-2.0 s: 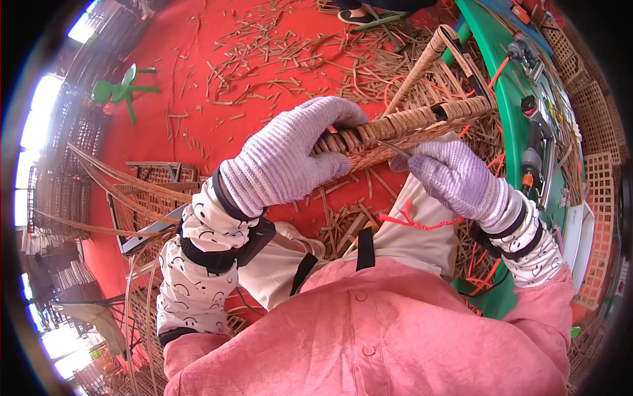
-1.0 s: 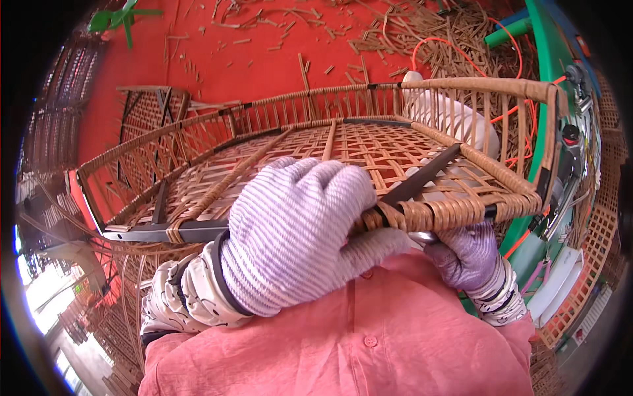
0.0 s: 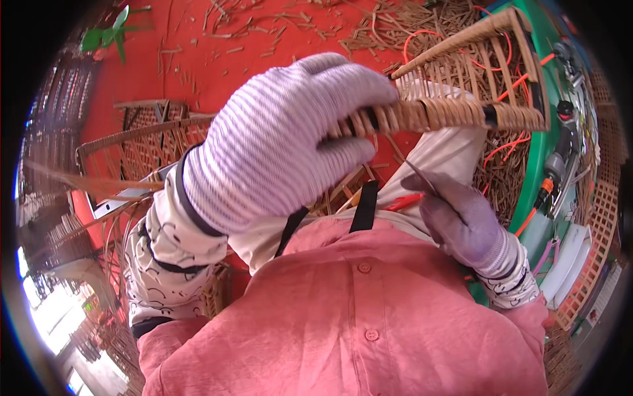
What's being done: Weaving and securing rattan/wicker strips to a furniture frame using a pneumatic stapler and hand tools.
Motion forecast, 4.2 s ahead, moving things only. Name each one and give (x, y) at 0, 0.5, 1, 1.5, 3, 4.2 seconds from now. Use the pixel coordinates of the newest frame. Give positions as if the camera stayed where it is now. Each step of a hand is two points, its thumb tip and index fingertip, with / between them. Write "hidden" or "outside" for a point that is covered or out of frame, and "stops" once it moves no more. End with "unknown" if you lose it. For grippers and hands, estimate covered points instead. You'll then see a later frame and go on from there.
woven rattan furniture frame: (341, 134) (347, 109) (353, 109) (296, 142) (298, 140) (315, 83)
metal snips with red cord: (423, 180) (424, 140) (414, 139) (559, 152) (522, 117) (350, 77)
left hand: (350, 145)/(380, 94) (347, 131)/(367, 79) (361, 136)/(367, 91) (378, 149)/(378, 120) (355, 190)/(353, 139) (334, 28)/(329, 1)
right hand: (431, 201)/(413, 185) (429, 148)/(419, 121) (423, 157)/(423, 157) (557, 115)/(547, 133) (508, 154)/(492, 150) (348, 85)/(335, 108)

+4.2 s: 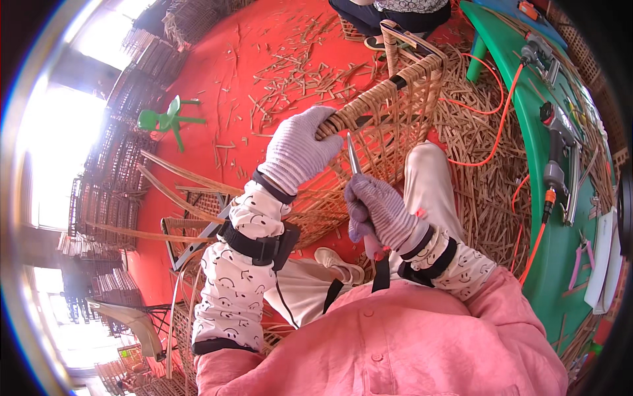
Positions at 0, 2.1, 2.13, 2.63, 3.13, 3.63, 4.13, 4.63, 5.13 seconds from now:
woven rattan furniture frame: (336, 178) (353, 189) (354, 192) (268, 254) (235, 268) (272, 263) (286, 258) (272, 234) (283, 210)
metal snips with red cord: (356, 170) (545, 170) (555, 172) hidden hidden hidden hidden hidden hidden
tan rattan strip: hidden hidden hidden (227, 245) (249, 192) (254, 73) (264, 45) (273, 24) (293, 15)
left hand: (339, 139)/(333, 118) (370, 144)/(347, 148) (366, 143)/(343, 148) (178, 204)/(201, 188) (307, 282)/(304, 273) (307, 196)/(279, 163) (329, 185)/(299, 167) (289, 135)/(278, 130) (275, 95)/(262, 103)
right hand: (355, 176)/(351, 193) (537, 183)/(533, 186) (554, 184)/(553, 186) (549, 160)/(554, 142) (229, 201)/(237, 190) (297, 110)/(292, 133) (281, 99)/(295, 121) (295, 29)/(293, 45) (322, 36)/(315, 55)

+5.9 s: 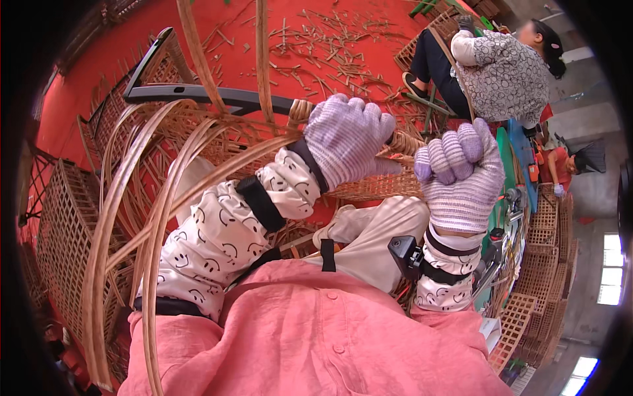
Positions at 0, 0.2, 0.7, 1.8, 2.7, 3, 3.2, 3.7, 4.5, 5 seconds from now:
woven rattan furniture frame: (287, 144) (276, 150) (281, 171) (335, 186) (307, 161) (320, 168) (357, 188) (348, 186) (291, 174) (336, 188)
tan rattan strip: (461, 84) (462, 88) (464, 71) (402, 161) (382, 130) (383, 127) (385, 125) (389, 104) (382, 139) (374, 139)
left hand: (389, 167)/(370, 131) (397, 179)/(371, 140) (391, 182)/(367, 157) (384, 151)/(401, 143) (407, 194)/(394, 188) (420, 151)/(428, 138) (412, 94)/(401, 73) (418, 110)/(416, 94) (387, 167)/(382, 166) (384, 122)/(364, 104)
right hand: (483, 120)/(478, 160) (492, 127)/(488, 176) (486, 86)/(479, 136) (391, 174)/(404, 150) (387, 143)/(391, 129) (392, 144)/(401, 122) (383, 155)/(400, 124) (379, 149)/(388, 134) (376, 146)/(378, 127) (375, 163)/(393, 134)

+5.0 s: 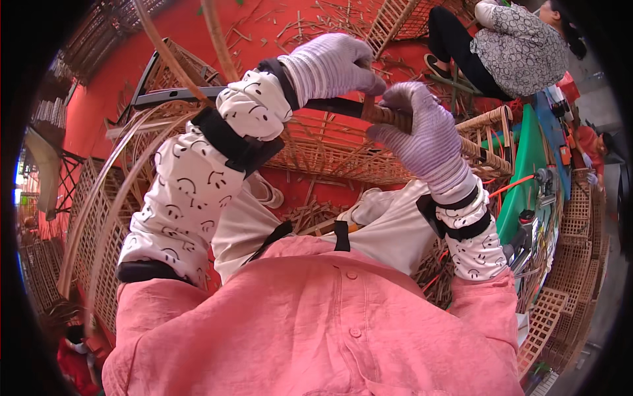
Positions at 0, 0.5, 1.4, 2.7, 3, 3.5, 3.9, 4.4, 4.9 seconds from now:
woven rattan furniture frame: (316, 148) (304, 151) (307, 156) (379, 140) (422, 142) (413, 140) (333, 132) (276, 90) (331, 125)
gray pneumatic stapler: (524, 228) (524, 228) (524, 228) hidden hidden (522, 248) (523, 241) (524, 226) (524, 191)
tan rattan strip: (369, 104) (351, 96) (354, 113) (428, 101) (401, 83) (427, 115) hidden hidden hidden
left hand: (377, 87)/(355, 72) (369, 52)/(348, 31) (328, 80)/(338, 86) (430, 118)/(416, 110) (402, 97)/(396, 99) (422, 130)/(415, 129) (443, 148)/(436, 136) (396, 127)/(392, 119) (406, 129)/(391, 125)
right hand: (371, 128)/(387, 97) (358, 119)/(360, 101) (346, 121)/(370, 109) (455, 154)/(476, 145) (505, 148)/(519, 134) (508, 244)/(532, 250) (513, 218)/(511, 209) (382, 126)/(378, 117) (500, 241)/(506, 233)

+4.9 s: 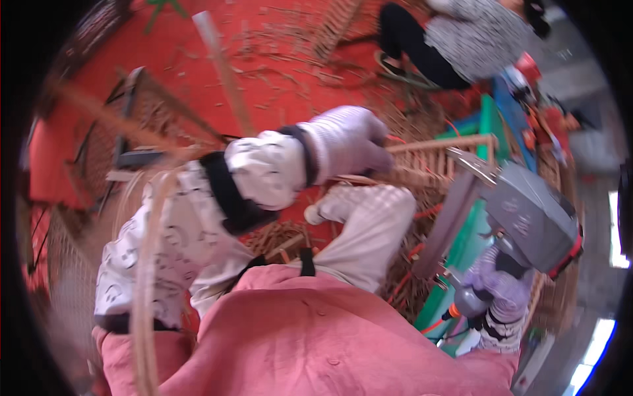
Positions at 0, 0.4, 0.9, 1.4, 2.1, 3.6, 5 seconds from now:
woven rattan furniture frame: (307, 163) (353, 182) (352, 180) (347, 173) (402, 182) (383, 172) (367, 164)
gray pneumatic stapler: (509, 228) (486, 251) (493, 237) (496, 236) (526, 254) (501, 247) (501, 247)
left hand: (387, 165)/(370, 160) (414, 175)/(393, 170) (427, 168)/(405, 166) (427, 170)/(409, 168) (405, 177)/(399, 164) (402, 148)/(417, 135) (385, 133)/(383, 116)
right hand: (484, 278)/(489, 269) (460, 301)/(462, 285) (470, 295)/(470, 279) (483, 283)/(486, 270) (519, 257)/(519, 258) (501, 295)/(513, 286) (487, 294)/(498, 292)

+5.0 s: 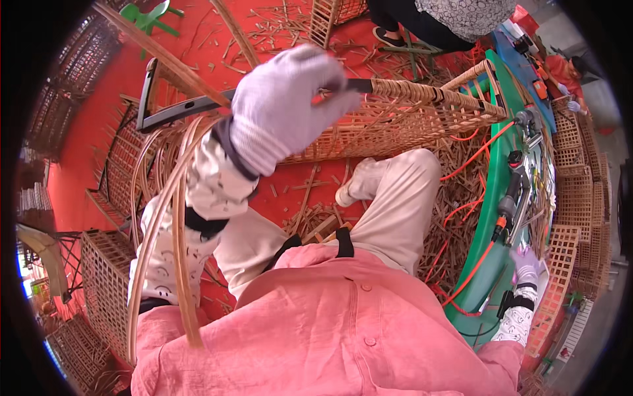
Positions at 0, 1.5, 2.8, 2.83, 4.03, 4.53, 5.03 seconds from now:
woven rattan furniture frame: (336, 129) (336, 155) (290, 145) (290, 145) (288, 150) (290, 150) (322, 149)
tan rattan strip: hidden (449, 41) (366, 10) (361, 13) (375, 121) (378, 131) (360, 107)
left hand: (345, 96)/(338, 81) (391, 134)/(358, 105) (373, 144)/(369, 110) (371, 143)/(372, 108) (352, 174)/(342, 174) (386, 156)/(381, 141) (373, 83)/(357, 62)
right hand: (512, 245)/(524, 241) (447, 54)/(443, 83) (377, 4)/(403, 31) (370, 6)/(394, 30) (373, 133)/(368, 115) (374, 140)/(371, 118) (362, 142)/(366, 116)

